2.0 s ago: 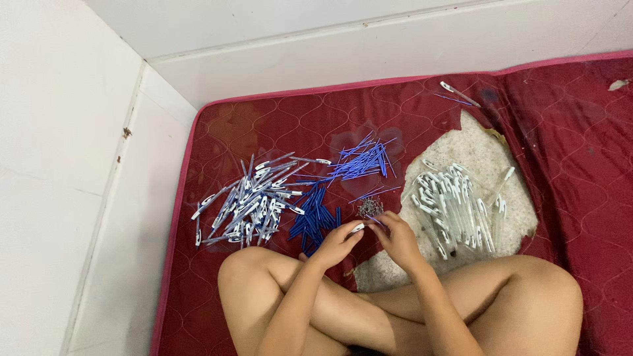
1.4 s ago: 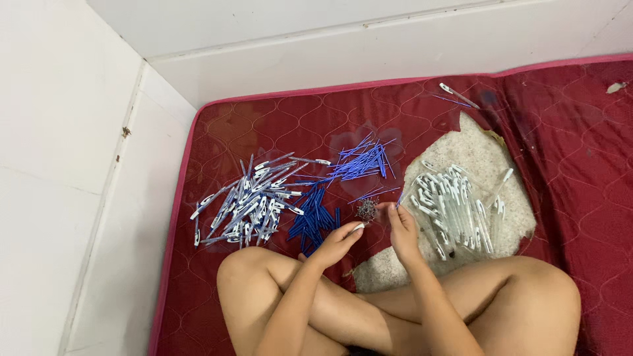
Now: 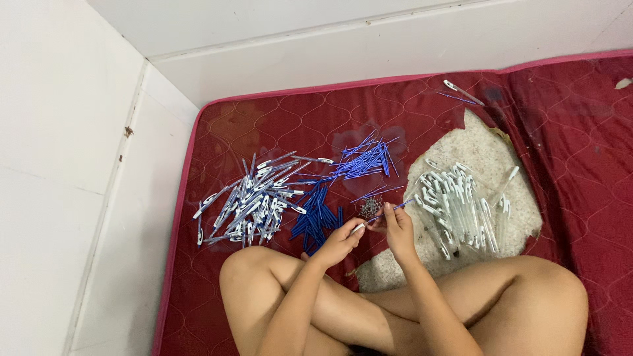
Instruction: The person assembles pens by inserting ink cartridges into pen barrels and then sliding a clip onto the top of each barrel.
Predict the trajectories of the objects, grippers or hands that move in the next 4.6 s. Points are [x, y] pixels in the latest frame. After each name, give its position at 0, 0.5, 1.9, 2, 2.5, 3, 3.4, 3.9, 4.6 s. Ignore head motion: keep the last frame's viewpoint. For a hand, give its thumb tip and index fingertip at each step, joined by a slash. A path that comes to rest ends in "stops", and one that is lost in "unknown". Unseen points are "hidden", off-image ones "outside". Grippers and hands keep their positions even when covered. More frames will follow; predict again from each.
clear pen barrel with white clip: [356, 229] [357, 229] [323, 223] [323, 223] [348, 235] [348, 234] [348, 234] [348, 233] [353, 236]
thin blue ink cartridge: [393, 210] [392, 210] [321, 194] [320, 195] [361, 212] [363, 216] [365, 218] [365, 219] hidden
dark blue pen plunger: [340, 216] [340, 216] [340, 216] [342, 217] [370, 214] [376, 213] [379, 213] [380, 215] [370, 229]
left hand: [363, 228]/[369, 225] [364, 228]/[369, 224] [317, 200]/[325, 209] [319, 201]/[328, 209] [355, 214]/[356, 230] [359, 217]/[357, 233] [360, 219]/[359, 234] [358, 220]/[357, 235] [367, 231]/[368, 238]
right hand: [388, 202]/[377, 213] [391, 201]/[378, 212] [339, 219]/[343, 212] [338, 225]/[341, 214] [369, 212]/[363, 210] [382, 213]/[373, 210] [384, 210]/[377, 208] [388, 212]/[380, 209] [372, 230]/[368, 226]

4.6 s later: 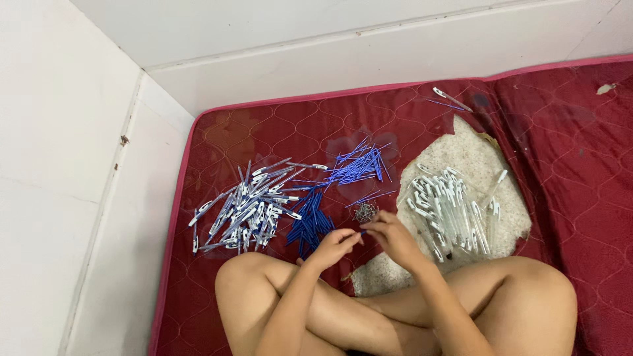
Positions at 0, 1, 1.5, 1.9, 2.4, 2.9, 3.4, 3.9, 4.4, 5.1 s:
clear pen barrel with white clip: [347, 239] [357, 242] [359, 241] [358, 241] [303, 216] [287, 215] hidden hidden hidden hidden
clear pen barrel with white clip: hidden hidden hidden hidden hidden hidden [375, 256] [343, 225] [347, 225] [341, 228]
left hand: [361, 234]/[362, 241] [363, 250]/[361, 241] [362, 247]/[363, 238] [362, 246]/[364, 238] [305, 222]/[302, 220] [292, 215]/[286, 207] [372, 271]/[381, 232] [346, 227]/[345, 220] [350, 227]/[354, 219] [348, 225]/[350, 223]
right hand: [366, 233]/[362, 229] [366, 230]/[370, 244] [372, 227]/[373, 247] [371, 233]/[373, 245] [406, 233]/[414, 226] [422, 229]/[429, 233] [370, 253]/[366, 248] [355, 231]/[361, 226] [362, 228]/[362, 225] [353, 228]/[352, 225]

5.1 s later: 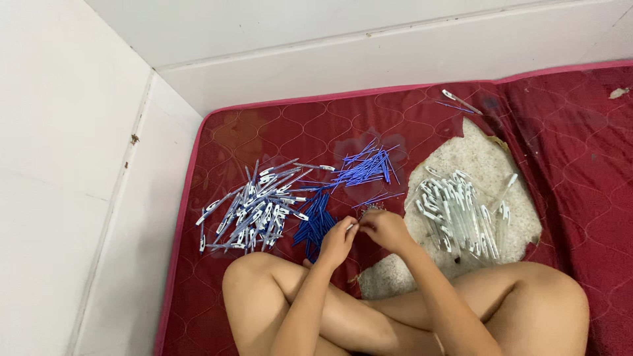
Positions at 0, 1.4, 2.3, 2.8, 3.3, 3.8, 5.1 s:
clear pen barrel with white clip: [350, 228] [354, 232] [325, 226] [335, 228] [351, 235] [352, 235] [354, 242]
thin blue ink cartridge: [371, 200] [383, 204] [320, 198] [348, 200] [374, 222] [377, 223] [377, 237]
dark blue pen plunger: hidden hidden [341, 238] [369, 223] [394, 217] [396, 217] [395, 231]
left hand: [357, 226]/[359, 224] [362, 228]/[361, 228] [316, 205]/[325, 213] [343, 208]/[345, 215] [365, 226]/[370, 224] [368, 229]/[372, 225] [372, 242]/[378, 239]
right hand: [361, 230]/[361, 226] [372, 212]/[373, 208] [336, 245]/[341, 236] [367, 227]/[368, 219] [402, 218]/[396, 212] [407, 218]/[400, 212] [400, 226]/[394, 219]

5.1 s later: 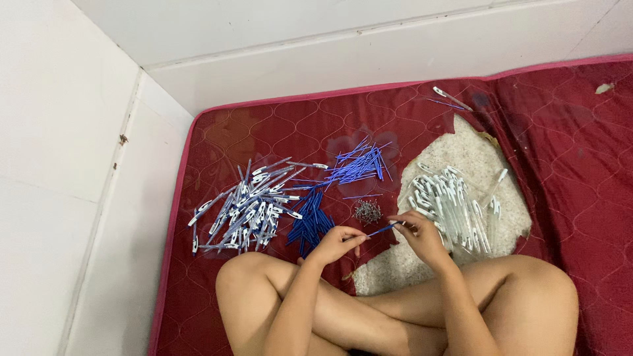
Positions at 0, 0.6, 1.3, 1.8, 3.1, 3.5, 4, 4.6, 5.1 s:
clear pen barrel with white clip: [348, 239] [354, 245] [357, 244] [365, 247] [269, 197] hidden hidden hidden hidden
clear pen barrel with white clip: hidden hidden hidden hidden hidden [411, 213] [324, 248] [348, 232] [349, 234]
dark blue pen plunger: [389, 227] [365, 240] hidden hidden hidden hidden hidden hidden hidden
small metal spring: hidden hidden hidden hidden hidden hidden hidden [377, 211] [365, 226]
left hand: [366, 239]/[372, 237] [361, 227]/[369, 231] [359, 226]/[366, 213] [367, 253]/[374, 223] [271, 204]/[270, 200] [290, 209]/[286, 207] [322, 217]/[323, 216] [358, 233]/[358, 223] [361, 233]/[360, 223]
right hand: [393, 223]/[387, 215] [365, 233]/[358, 230] [360, 233]/[365, 255] [369, 233]/[376, 255] [412, 231]/[426, 228] [402, 231]/[410, 235] [364, 231]/[359, 228] [378, 213]/[375, 210] [369, 222]/[364, 224]

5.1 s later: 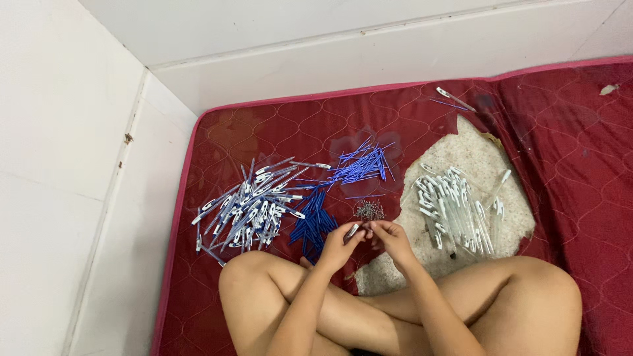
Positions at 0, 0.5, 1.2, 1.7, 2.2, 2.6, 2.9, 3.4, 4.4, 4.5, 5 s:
clear pen barrel with white clip: [351, 232] [347, 230] [357, 234] [357, 237] [337, 239] [339, 242] [341, 241] [347, 235] [336, 230] [344, 231] [348, 235]
thin blue ink cartridge: [366, 197] [366, 197] [366, 197] [366, 197] [366, 197] [365, 198] [367, 191] [366, 200] [354, 204] [365, 213] [369, 219]
dark blue pen plunger: hidden hidden hidden hidden hidden hidden hidden hidden [363, 198] [379, 197] [385, 212]
left hand: [363, 231]/[363, 222] [365, 232]/[362, 230] [369, 233]/[368, 225] [369, 236]/[370, 227] [343, 215]/[350, 220] [347, 217]/[352, 218] [350, 219]/[355, 219] [355, 221]/[359, 222] [347, 212]/[349, 220] [357, 220]/[356, 227] [360, 224]/[359, 231]
right hand: [371, 221]/[366, 223] [365, 230]/[363, 227] [378, 222]/[377, 220] [366, 227]/[365, 225] [357, 204]/[355, 203] [378, 193]/[376, 193] [370, 197]/[371, 182] [356, 212]/[355, 204] [362, 205]/[358, 201] [377, 200]/[371, 198] [393, 215]/[385, 208]

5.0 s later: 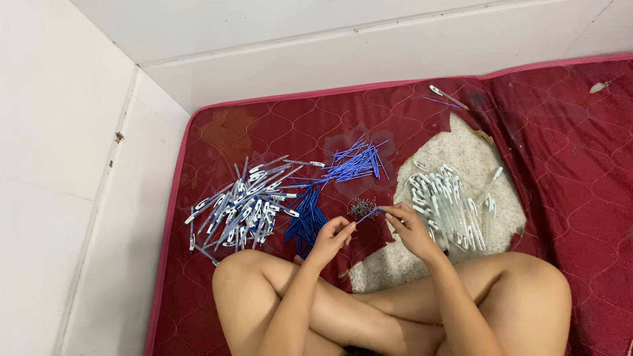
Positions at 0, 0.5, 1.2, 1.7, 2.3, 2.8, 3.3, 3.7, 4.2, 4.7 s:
clear pen barrel with white clip: [343, 233] [345, 234] [342, 234] [333, 227] [344, 235] [344, 235] [350, 237] [355, 240] [359, 240] [359, 243]
thin blue ink cartridge: [364, 218] [368, 221] [368, 221] [354, 207] [372, 225] [372, 224] [371, 229] hidden hidden hidden
dark blue pen plunger: [380, 211] [384, 211] [371, 232] [370, 231] [398, 212] [396, 214] [388, 221] [371, 235] hidden hidden
left hand: [355, 223]/[355, 230] [359, 227]/[356, 233] [358, 227]/[355, 230] [346, 215]/[345, 220] [360, 230]/[357, 234] [360, 228]/[357, 233] [366, 238]/[366, 232] [364, 244]/[363, 237] [364, 245]/[364, 235] [364, 247]/[366, 241]
right hand: [388, 214]/[380, 206] [394, 214]/[385, 207] [400, 215]/[397, 211] [365, 240]/[368, 235] [395, 210]/[392, 210] [391, 213]/[389, 209] [396, 212]/[386, 212] [364, 235]/[365, 228] [367, 232]/[368, 237] [368, 231]/[375, 250]

